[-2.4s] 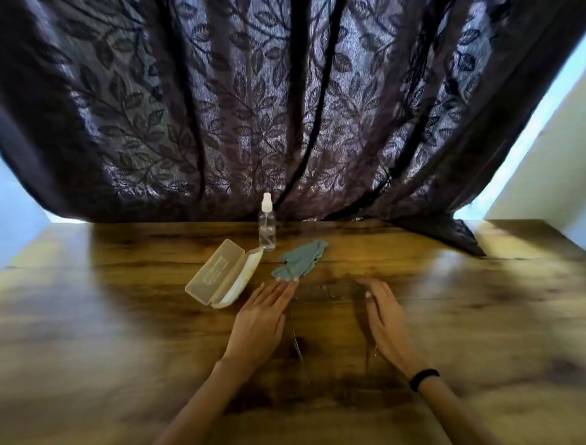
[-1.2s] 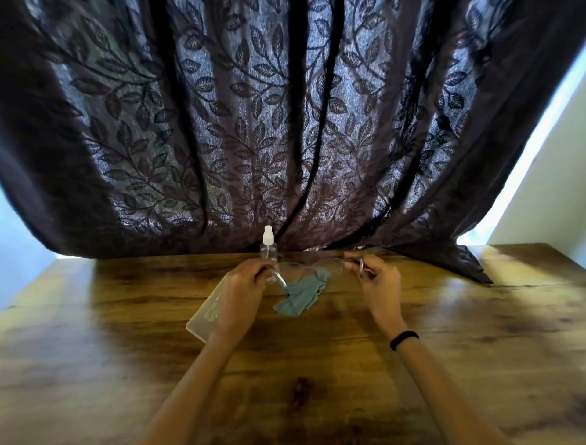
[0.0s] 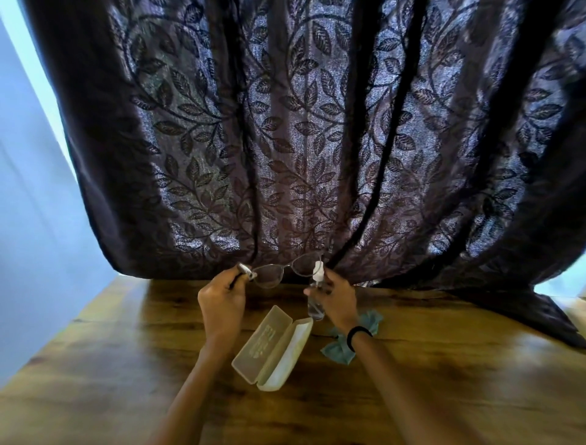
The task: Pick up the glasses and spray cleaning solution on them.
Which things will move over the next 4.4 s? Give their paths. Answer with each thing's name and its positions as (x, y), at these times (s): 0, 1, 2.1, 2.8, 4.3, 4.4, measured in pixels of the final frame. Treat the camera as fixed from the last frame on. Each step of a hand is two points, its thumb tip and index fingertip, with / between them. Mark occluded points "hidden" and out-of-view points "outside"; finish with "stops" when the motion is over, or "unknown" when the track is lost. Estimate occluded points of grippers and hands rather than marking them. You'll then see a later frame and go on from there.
clear-framed eyeglasses: (287, 267) (362, 273) (359, 275) (366, 282) (376, 285) (375, 286)
small clear spray bottle: (317, 294) (411, 368) (462, 367) (482, 409) stops
left hand: (246, 276)/(247, 270) (315, 273)/(316, 269) (313, 275)/(317, 267) (319, 277)/(320, 273) (363, 285)/(373, 273) (358, 284)/(368, 276)
right hand: (304, 290)/(313, 271) (357, 324)/(371, 278) (410, 325)/(447, 287) (430, 294)/(433, 277) (382, 286)/(381, 275) (385, 283)/(381, 277)

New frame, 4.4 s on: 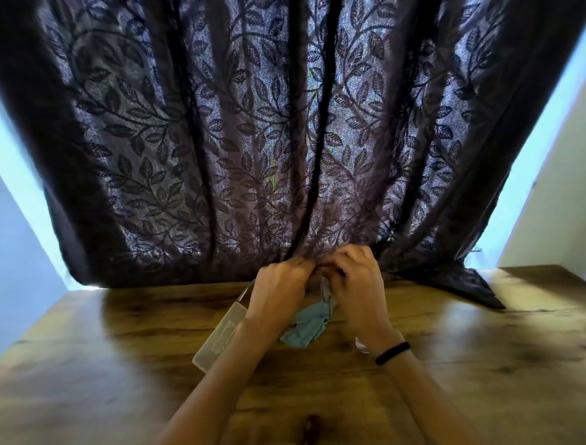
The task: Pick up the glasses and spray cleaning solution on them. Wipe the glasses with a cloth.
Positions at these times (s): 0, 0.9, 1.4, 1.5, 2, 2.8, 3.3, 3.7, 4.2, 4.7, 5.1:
clear-framed eyeglasses: (319, 270) (311, 272) (307, 261) (308, 260) (308, 260) (303, 259) (301, 257) (297, 258) (298, 259) (300, 260) (295, 260)
small clear spray bottle: (362, 344) (360, 312) (334, 309) (337, 304) (367, 289) (374, 312) (365, 307) stops
teal cleaning cloth: (308, 324) (308, 324) (308, 324) (308, 324) (308, 324) (308, 324) (308, 324) (302, 315) (310, 318) (309, 321) (303, 312)
left hand: (303, 270)/(312, 262) (274, 279)/(274, 266) (274, 280)/(276, 267) (276, 280)/(277, 268) (275, 281)/(281, 268) (270, 279)/(274, 267) (269, 279)/(270, 266) (265, 280)/(266, 266) (267, 279)/(269, 266) (270, 280)/(271, 267) (263, 283)/(265, 270)
right hand: (326, 266)/(323, 261) (348, 304)/(364, 270) (310, 298)/(311, 257) (316, 292)/(319, 254) (351, 272)/(379, 238) (369, 293)/(387, 278) (329, 308)/(325, 306) (324, 323)/(324, 323) (342, 332)/(337, 333) (326, 317)/(326, 317) (312, 305)/(315, 309)

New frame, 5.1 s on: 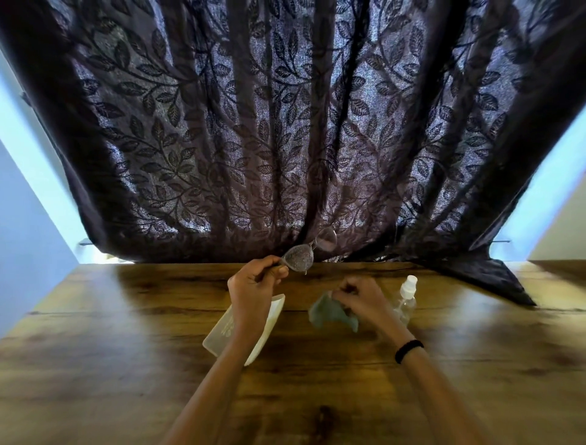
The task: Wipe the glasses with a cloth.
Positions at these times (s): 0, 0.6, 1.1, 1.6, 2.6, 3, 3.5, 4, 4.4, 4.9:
clear-framed eyeglasses: (313, 246) (324, 246) (333, 245) (335, 242) (322, 251) (328, 250) (332, 251) (333, 252) (329, 252) (323, 251)
teal cleaning cloth: (330, 311) (318, 288) (309, 285) (315, 282) (335, 281) (354, 260) (359, 257) (354, 258) (359, 269) (347, 336)
left hand: (278, 268)/(281, 256) (304, 271)/(310, 268) (297, 263)/(303, 258) (295, 256)/(302, 255) (282, 262)/(288, 262) (290, 266)/(294, 264) (293, 270)/(298, 266) (295, 269)/(299, 267) (282, 266)/(288, 264) (279, 264)/(283, 265)
right hand: (328, 293)/(332, 298) (317, 262)/(318, 258) (304, 268)/(302, 249) (312, 262)/(309, 244) (342, 262)/(340, 247) (357, 241)/(353, 229) (366, 226)/(362, 219) (361, 229)/(356, 218) (363, 257)/(359, 249) (342, 289)/(348, 268)

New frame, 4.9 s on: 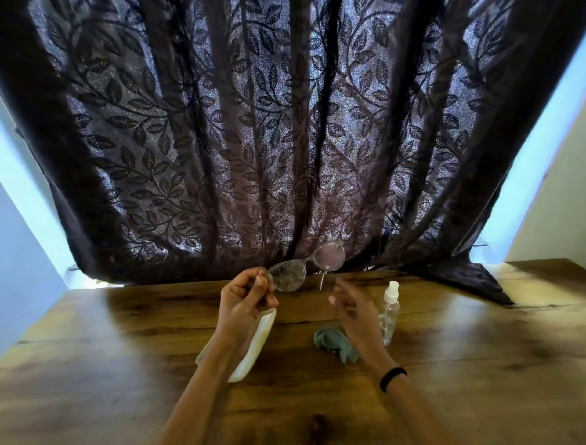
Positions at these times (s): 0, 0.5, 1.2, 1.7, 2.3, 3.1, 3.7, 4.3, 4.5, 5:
clear-framed eyeglasses: (308, 261) (277, 267) (287, 281) (272, 282) (273, 279) (276, 273) (282, 270) (281, 267) (281, 269) (288, 273)
teal cleaning cloth: (335, 343) (335, 343) (335, 343) (320, 341) (292, 291) (269, 289) (271, 288) (277, 284) (271, 289) (317, 271)
left hand: (267, 276)/(271, 277) (240, 282)/(249, 277) (264, 284)/(267, 284) (244, 289)/(245, 279) (253, 292)/(255, 282) (250, 288)/(252, 277) (253, 283)/(252, 269) (254, 286)/(251, 270) (252, 286)/(250, 269) (252, 288)/(255, 274)
right hand: (330, 298)/(335, 278) (341, 276)/(338, 273) (326, 269)/(324, 254) (316, 323)/(313, 320) (281, 277)/(283, 272) (266, 292)/(258, 277) (267, 290)/(264, 280) (274, 281)/(274, 274) (270, 287)/(265, 275) (318, 258)/(315, 248)

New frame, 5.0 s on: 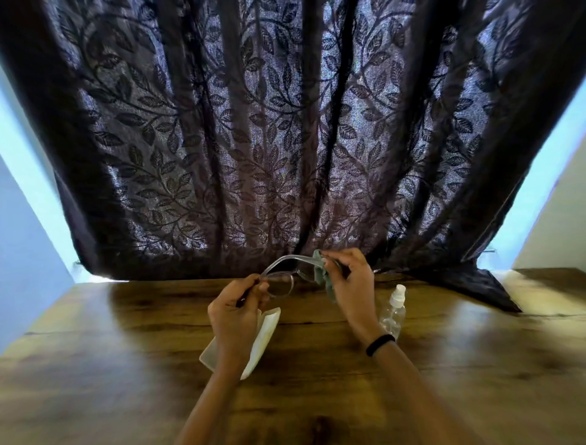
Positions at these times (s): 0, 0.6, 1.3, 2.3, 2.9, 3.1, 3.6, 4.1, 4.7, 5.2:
clear-framed eyeglasses: (295, 273) (300, 273) (296, 274) (299, 276) (300, 267) (300, 265) (307, 272) (303, 267) (307, 258) (291, 274)
teal cleaning cloth: (324, 273) (328, 268) (323, 282) (323, 294) (301, 287) (301, 287) (293, 313) (300, 296) (293, 275) (304, 273)
left hand: (258, 286)/(262, 273) (265, 283)/(272, 273) (263, 282)/(269, 274) (266, 282)/(272, 273) (273, 284)/(277, 269) (272, 282)/(277, 270) (275, 282)/(279, 268) (275, 283)/(276, 269) (279, 288)/(286, 278) (287, 286)/(288, 275)
right hand: (325, 259)/(323, 249) (332, 269)/(325, 255) (325, 282)/(313, 268) (326, 281)/(319, 271) (295, 280)/(290, 266) (301, 277)/(299, 261) (289, 296)/(283, 278) (300, 284)/(294, 273) (296, 289)/(291, 268) (311, 271)/(304, 264)

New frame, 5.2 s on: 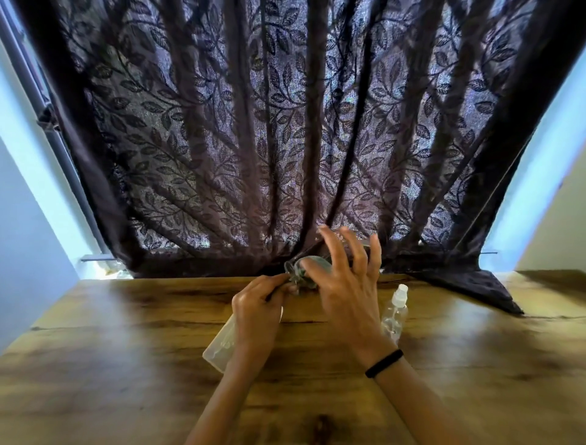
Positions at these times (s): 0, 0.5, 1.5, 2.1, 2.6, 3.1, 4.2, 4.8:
clear-framed eyeglasses: (294, 273) (309, 269) (309, 274) (287, 285) (292, 290) (293, 295) (296, 296) (297, 299)
teal cleaning cloth: (308, 272) (356, 268) (340, 268) (363, 268) (308, 288) (326, 275) (306, 297) (346, 271)
left hand: (290, 285)/(291, 274) (290, 286)/(295, 279) (277, 291)/(285, 276) (261, 295)/(264, 285) (273, 290)/(275, 281) (275, 293)/(276, 295) (278, 290)/(285, 283) (283, 293)/(283, 293)
right hand: (314, 270)/(307, 263) (359, 258)/(356, 252) (350, 260)/(338, 251) (366, 260)/(365, 245) (319, 285)/(310, 283) (341, 271)/(335, 266) (320, 292)/(306, 288) (364, 277)/(355, 269)

